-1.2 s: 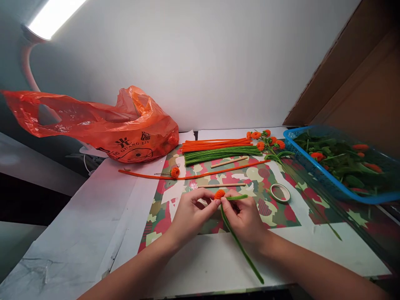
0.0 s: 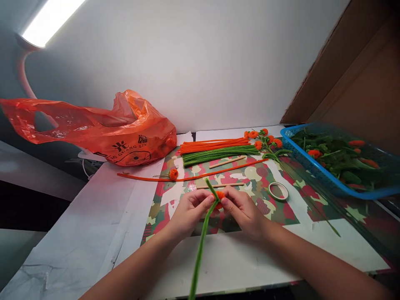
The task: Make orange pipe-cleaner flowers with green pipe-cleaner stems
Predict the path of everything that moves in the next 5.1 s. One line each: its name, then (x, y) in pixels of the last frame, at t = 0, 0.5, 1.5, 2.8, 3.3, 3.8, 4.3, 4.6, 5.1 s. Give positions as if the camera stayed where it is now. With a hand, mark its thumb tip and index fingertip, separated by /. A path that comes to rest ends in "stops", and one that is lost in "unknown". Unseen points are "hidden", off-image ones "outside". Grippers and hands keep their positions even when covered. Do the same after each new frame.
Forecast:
left hand: (219, 197)/(220, 203) (216, 209)/(210, 187) (211, 204)/(208, 187) (225, 206)/(224, 207) (219, 194)/(216, 202) (220, 194)/(213, 202) (220, 194)/(217, 200) (219, 193)/(219, 198) (220, 200)/(221, 191)
right hand: (222, 199)/(220, 208) (229, 201)/(223, 201) (222, 205)/(218, 208) (225, 199)/(222, 202) (219, 204)/(216, 207) (224, 206)/(215, 210) (224, 201)/(213, 204) (224, 200)/(218, 204) (227, 198)/(220, 205)

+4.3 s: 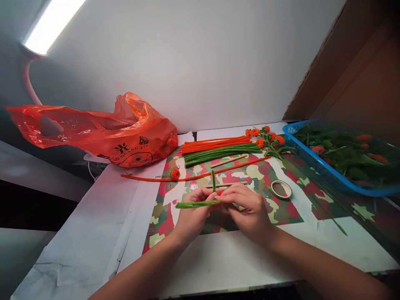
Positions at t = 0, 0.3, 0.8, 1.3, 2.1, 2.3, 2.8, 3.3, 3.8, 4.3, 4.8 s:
left hand: (220, 194)/(218, 199) (220, 193)/(220, 197) (221, 199)/(222, 190) (215, 192)/(219, 189) (215, 194)/(212, 202) (214, 197)/(214, 201) (214, 187)/(214, 190) (215, 189)/(215, 193) (214, 189)/(217, 194) (215, 188)/(216, 192) (214, 191)/(213, 192)
right hand: (225, 200)/(214, 203) (225, 199)/(219, 203) (228, 198)/(220, 204) (223, 196)/(224, 198) (226, 197)/(228, 206) (220, 196)/(235, 201) (227, 194)/(230, 194) (220, 193)/(221, 197) (220, 194)/(219, 199) (220, 194)/(219, 199) (225, 195)/(222, 197)

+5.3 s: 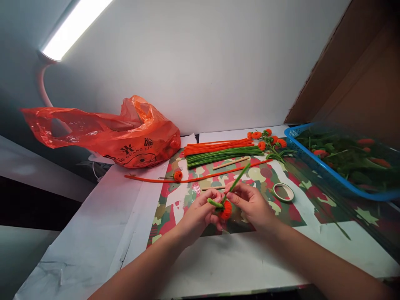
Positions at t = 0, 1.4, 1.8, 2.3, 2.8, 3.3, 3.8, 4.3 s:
right hand: (225, 194)/(225, 195) (231, 199)/(232, 199) (230, 212)/(229, 216) (230, 199)/(229, 198) (227, 201)/(228, 199) (229, 198)/(233, 198) (226, 201)/(226, 199) (229, 205)/(222, 207)

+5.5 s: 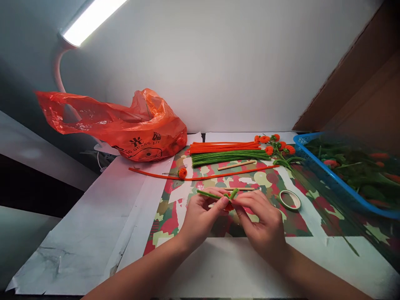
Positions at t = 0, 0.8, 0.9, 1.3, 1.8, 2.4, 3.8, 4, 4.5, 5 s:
orange pipe-cleaner flower with green stem: (229, 202) (229, 197) (228, 197) stops
left hand: (229, 198)/(228, 203) (225, 202)/(225, 210) (225, 202)/(223, 209) (227, 198)/(225, 202) (224, 200)/(229, 205) (228, 195)/(225, 202) (227, 193)/(224, 198) (226, 192)/(221, 199) (225, 192)/(223, 198) (231, 196)/(228, 203)
right hand: (238, 204)/(232, 205) (233, 204)/(231, 210) (232, 201)/(232, 210) (239, 198)/(238, 204) (230, 195)/(230, 204) (236, 197)/(232, 199) (228, 206)/(227, 206) (223, 206)/(219, 205) (236, 208)/(226, 208) (231, 198)/(237, 198)

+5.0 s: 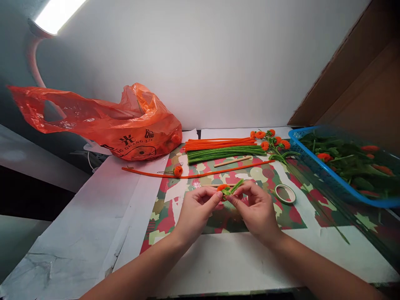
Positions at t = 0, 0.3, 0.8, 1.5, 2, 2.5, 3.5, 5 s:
orange pipe-cleaner flower with green stem: (224, 191) (224, 189) (222, 190) (222, 191) (223, 188) (223, 188) (224, 189) (225, 199)
left hand: (226, 192)/(224, 199) (226, 191)/(223, 198) (225, 193)/(223, 200) (226, 197)/(220, 205) (221, 189)/(217, 194) (219, 192)/(216, 198) (220, 196)/(218, 201) (227, 198)/(229, 194)
right hand: (227, 194)/(233, 195) (227, 196)/(232, 193) (232, 199)/(223, 199) (232, 197)/(227, 199) (231, 194)/(228, 197) (226, 195)/(226, 200) (227, 191)/(227, 200) (234, 198)/(230, 198)

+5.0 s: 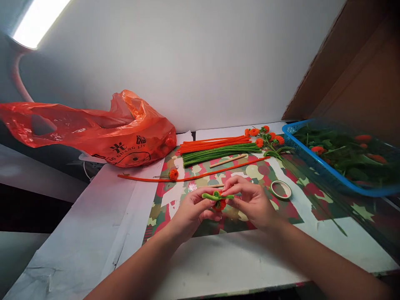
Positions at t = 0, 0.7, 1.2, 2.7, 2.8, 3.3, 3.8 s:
right hand: (227, 199)/(222, 199) (227, 208)/(226, 210) (226, 205)/(228, 212) (228, 203)/(224, 205) (228, 202)/(223, 206) (228, 201)/(224, 206) (231, 203)/(225, 203)

